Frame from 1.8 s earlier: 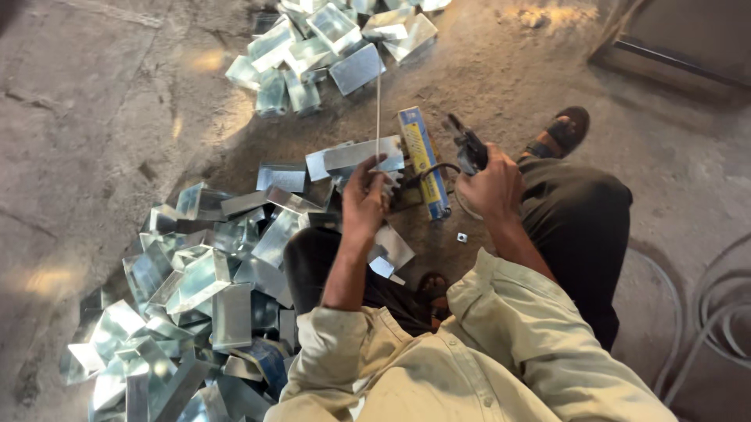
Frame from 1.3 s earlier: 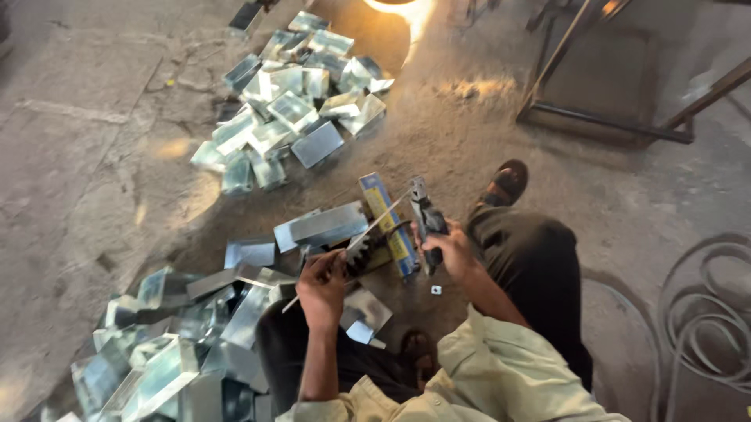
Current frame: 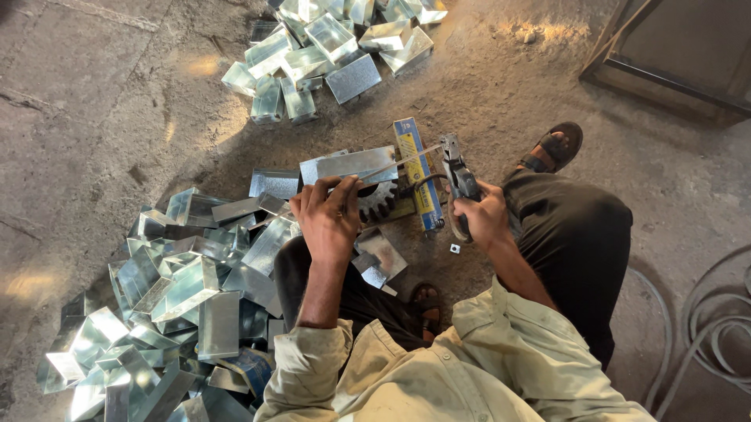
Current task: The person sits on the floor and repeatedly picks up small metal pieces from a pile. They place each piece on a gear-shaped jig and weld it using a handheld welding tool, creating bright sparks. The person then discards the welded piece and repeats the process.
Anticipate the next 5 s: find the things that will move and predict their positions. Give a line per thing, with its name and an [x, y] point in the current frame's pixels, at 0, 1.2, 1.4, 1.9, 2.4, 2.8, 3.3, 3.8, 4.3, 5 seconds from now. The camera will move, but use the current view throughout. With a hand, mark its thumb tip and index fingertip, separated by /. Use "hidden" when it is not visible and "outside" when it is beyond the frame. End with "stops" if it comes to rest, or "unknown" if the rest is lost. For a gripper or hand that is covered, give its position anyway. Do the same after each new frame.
black welding electrode holder: [460, 181] [500, 216] [473, 225] [448, 226] [439, 233] [447, 224] [484, 209] [426, 253] [440, 256] [426, 258]
thin welding rod: [361, 179] [459, 170] [429, 188] [414, 195] [413, 194] [413, 193] [443, 183] [401, 211] [407, 206] [399, 216]
left hand: [357, 185]/[352, 179] [367, 233]/[356, 221] [349, 222]/[344, 216] [347, 221]/[344, 217] [345, 218]/[344, 214] [349, 220]/[347, 216] stops
right hand: [458, 204]/[449, 192] [474, 233]/[507, 197] [451, 244]/[473, 209] [436, 248]/[455, 209] [431, 252]/[443, 213] [435, 246]/[454, 206] [460, 222]/[487, 203] [427, 277]/[427, 236] [435, 277]/[442, 235] [424, 280]/[427, 241]

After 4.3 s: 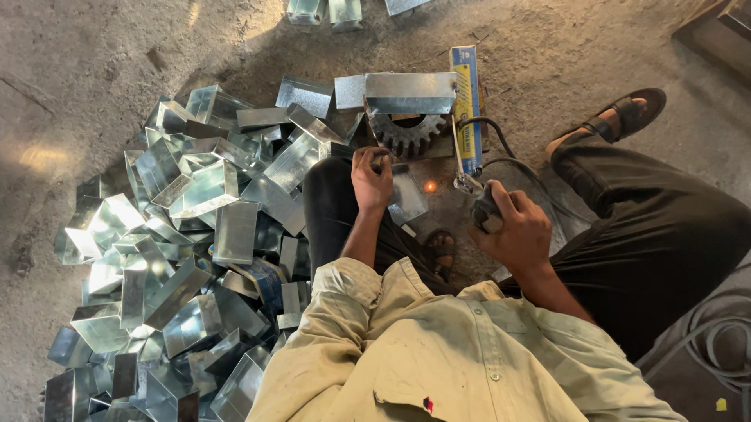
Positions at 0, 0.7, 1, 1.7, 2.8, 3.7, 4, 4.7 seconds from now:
black welding electrode holder: [482, 205] [464, 205] [471, 200] [657, 183] [655, 174] [582, 198] [581, 195] [571, 192]
thin welding rod: [456, 145] [444, 155] [488, 136] [625, 75] [635, 98] [531, 115] [531, 114] [525, 112]
folded galvanized sheet-metal box: [410, 91] [410, 91] [410, 91] [416, 93] [404, 110] [403, 77] stops
left hand: [385, 157]/[385, 152] [385, 155]/[385, 152] [380, 157]/[379, 151] [398, 125]/[407, 108] [383, 107]/[411, 84] [407, 146]/[400, 125] [405, 181]/[400, 171] [406, 178]/[404, 171]
right hand: [471, 226]/[490, 184] [457, 227]/[470, 187] [461, 222]/[474, 190] [609, 188]/[659, 174] [607, 182]/[656, 166] [542, 211]/[595, 183] [540, 205]/[590, 180] [534, 203]/[582, 177]

